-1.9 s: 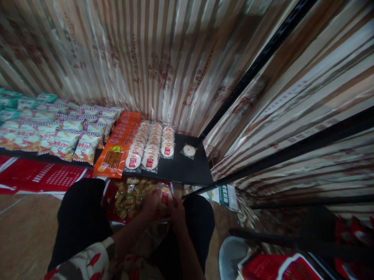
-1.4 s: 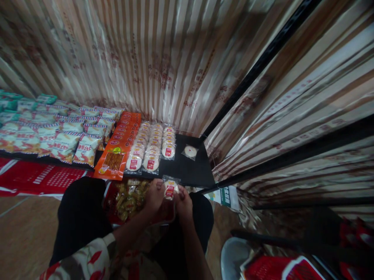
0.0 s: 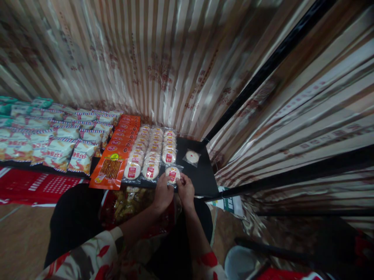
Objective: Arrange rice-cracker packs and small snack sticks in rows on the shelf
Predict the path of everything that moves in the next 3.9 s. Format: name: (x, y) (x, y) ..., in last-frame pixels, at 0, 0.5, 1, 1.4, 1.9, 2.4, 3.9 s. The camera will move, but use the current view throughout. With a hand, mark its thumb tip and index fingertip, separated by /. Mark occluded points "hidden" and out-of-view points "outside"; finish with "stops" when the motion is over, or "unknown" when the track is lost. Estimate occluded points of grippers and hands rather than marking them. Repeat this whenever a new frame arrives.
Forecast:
round rice-cracker pack with red label: (172, 175) (171, 174) (171, 170) (170, 167) stops
left hand: (169, 185)/(171, 178) (170, 185)/(173, 176) (172, 185)/(175, 176) (172, 186)/(174, 172) (172, 186)/(175, 171) (174, 185)/(174, 171) (175, 194)/(175, 182)
right hand: (178, 178)/(178, 174) (178, 177)/(178, 174) (177, 174)/(177, 171) (177, 170)/(176, 168) (176, 168)/(175, 166) (175, 167)/(175, 166) (177, 177)/(176, 173)

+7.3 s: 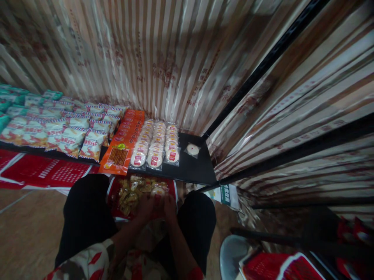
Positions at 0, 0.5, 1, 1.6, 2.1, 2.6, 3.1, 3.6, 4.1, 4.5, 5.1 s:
round rice-cracker pack with red label: (158, 202) (164, 192) (165, 192) (167, 186) (168, 181) (172, 174) (174, 167) (173, 165) (173, 163) stops
left hand: (152, 195)/(154, 197) (157, 192)/(159, 192) (159, 187)/(161, 192) (161, 183)/(163, 183) (159, 180)/(161, 176) (162, 174)/(166, 170) (167, 170)/(167, 162) (170, 170)/(168, 162) (170, 169)/(168, 159) (170, 174)/(172, 165) (169, 176)/(173, 167)
right hand: (167, 193)/(162, 195) (174, 193)/(168, 194) (175, 188)/(169, 192) (178, 184)/(175, 182) (175, 182)/(175, 179) (179, 175)/(179, 174) (180, 167)/(180, 167) (180, 165)/(179, 166) stops

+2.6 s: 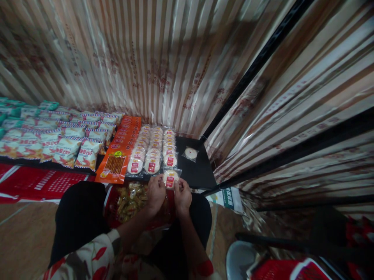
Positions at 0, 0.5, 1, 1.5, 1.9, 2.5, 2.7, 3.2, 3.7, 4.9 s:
round rice-cracker pack with red label: (171, 180) (172, 173) (171, 171) (171, 169) stops
left hand: (160, 181)/(164, 176) (165, 177)/(165, 168) (168, 176)/(166, 168) (169, 175)/(166, 165) (168, 180)/(170, 170) (167, 182)/(172, 173) (167, 182)/(171, 173) (148, 169)/(149, 161) (141, 159)/(139, 151) (146, 151)/(147, 144)
right hand: (177, 181)/(177, 180) (178, 173)/(178, 172) (178, 171)/(177, 171) (178, 169)/(177, 169) (177, 169)/(177, 169) (177, 170)/(178, 169) (176, 170)/(178, 169) (160, 166)/(159, 159) (149, 156)/(151, 149) (150, 142)/(152, 138)

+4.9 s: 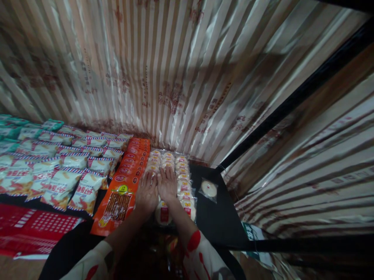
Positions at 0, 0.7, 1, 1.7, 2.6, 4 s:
left hand: (154, 187)/(156, 176) (157, 185)/(157, 174) (169, 196)/(169, 182) (191, 234)/(192, 217) (195, 226)/(198, 212) (192, 225)/(196, 211)
right hand: (160, 175)/(162, 168) (159, 167)/(161, 162) (176, 169)/(176, 162) (184, 188)/(182, 178) (181, 174)/(181, 167) (182, 167)/(181, 161)

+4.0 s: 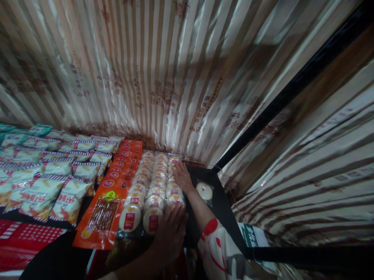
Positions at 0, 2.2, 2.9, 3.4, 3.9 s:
right hand: (175, 169)/(174, 163) (147, 274)/(150, 264) (152, 253)/(148, 247) (140, 239)/(142, 234) (124, 249)/(127, 242)

